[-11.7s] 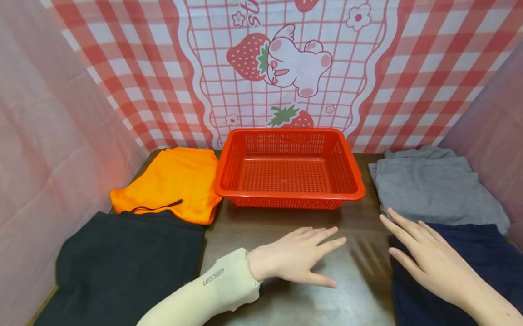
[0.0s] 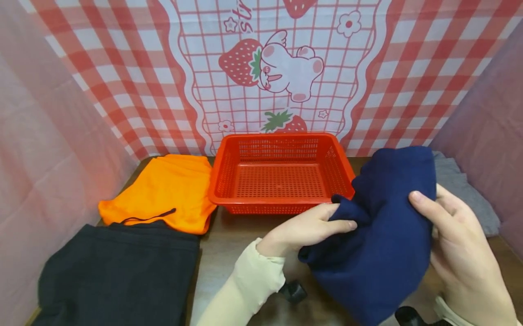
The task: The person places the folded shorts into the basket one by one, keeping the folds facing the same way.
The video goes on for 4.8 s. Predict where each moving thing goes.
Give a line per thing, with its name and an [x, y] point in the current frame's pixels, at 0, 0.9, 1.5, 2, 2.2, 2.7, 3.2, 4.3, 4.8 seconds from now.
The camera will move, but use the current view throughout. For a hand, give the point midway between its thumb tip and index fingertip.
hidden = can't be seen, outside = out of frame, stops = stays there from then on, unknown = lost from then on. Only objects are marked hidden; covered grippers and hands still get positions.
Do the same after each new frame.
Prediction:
navy blue folded shorts: [384, 234] [359, 219] [333, 202] [318, 191] [311, 187] [304, 181] [299, 177] [291, 156] [286, 156]
left hand: [359, 226] [319, 196] [290, 175] [271, 164] [265, 161] [255, 157] [248, 155] [247, 135] [244, 136]

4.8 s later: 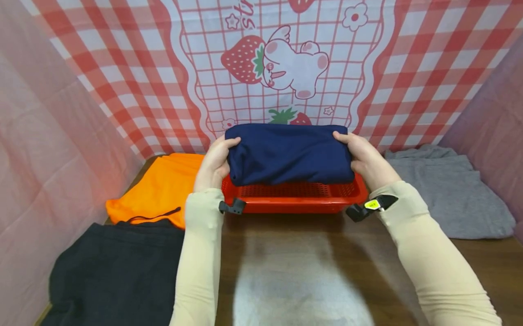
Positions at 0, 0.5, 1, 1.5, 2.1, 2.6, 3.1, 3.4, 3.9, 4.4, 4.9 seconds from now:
navy blue folded shorts: [290, 155] [289, 171] [287, 176] stops
left hand: [248, 134] [249, 153] [250, 158] [249, 157] [253, 152] [260, 157] [253, 152] [252, 153] [277, 164] [277, 183] [277, 187]
right hand: [334, 132] [332, 147] [326, 158] [326, 161] [330, 159] [330, 155] [328, 154] [331, 155] [308, 162] [309, 177] [309, 181]

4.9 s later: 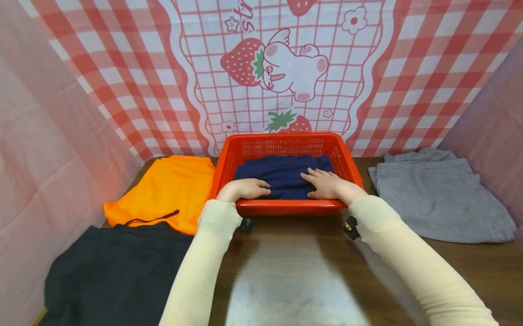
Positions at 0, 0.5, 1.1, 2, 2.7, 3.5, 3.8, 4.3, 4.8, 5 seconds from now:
left hand: [276, 189] [273, 195] [274, 193] [289, 172] [293, 172] [299, 175] [306, 177] [319, 184] [341, 191] [356, 198]
right hand: [308, 184] [314, 189] [313, 186] [334, 167] [358, 166] [368, 169] [375, 169] [393, 168] [408, 167] [413, 164]

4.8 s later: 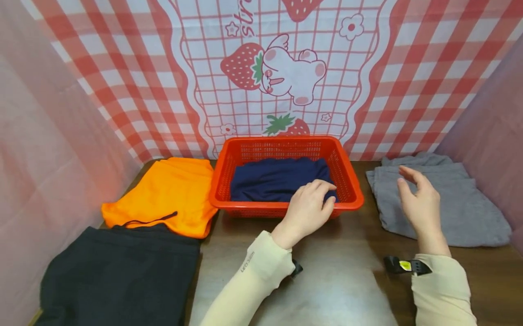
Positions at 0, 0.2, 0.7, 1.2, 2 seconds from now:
left hand: [338, 193] [353, 200] [374, 213] [390, 227] [391, 236]
right hand: [404, 170] [409, 167] [421, 173] [436, 179] [468, 197]

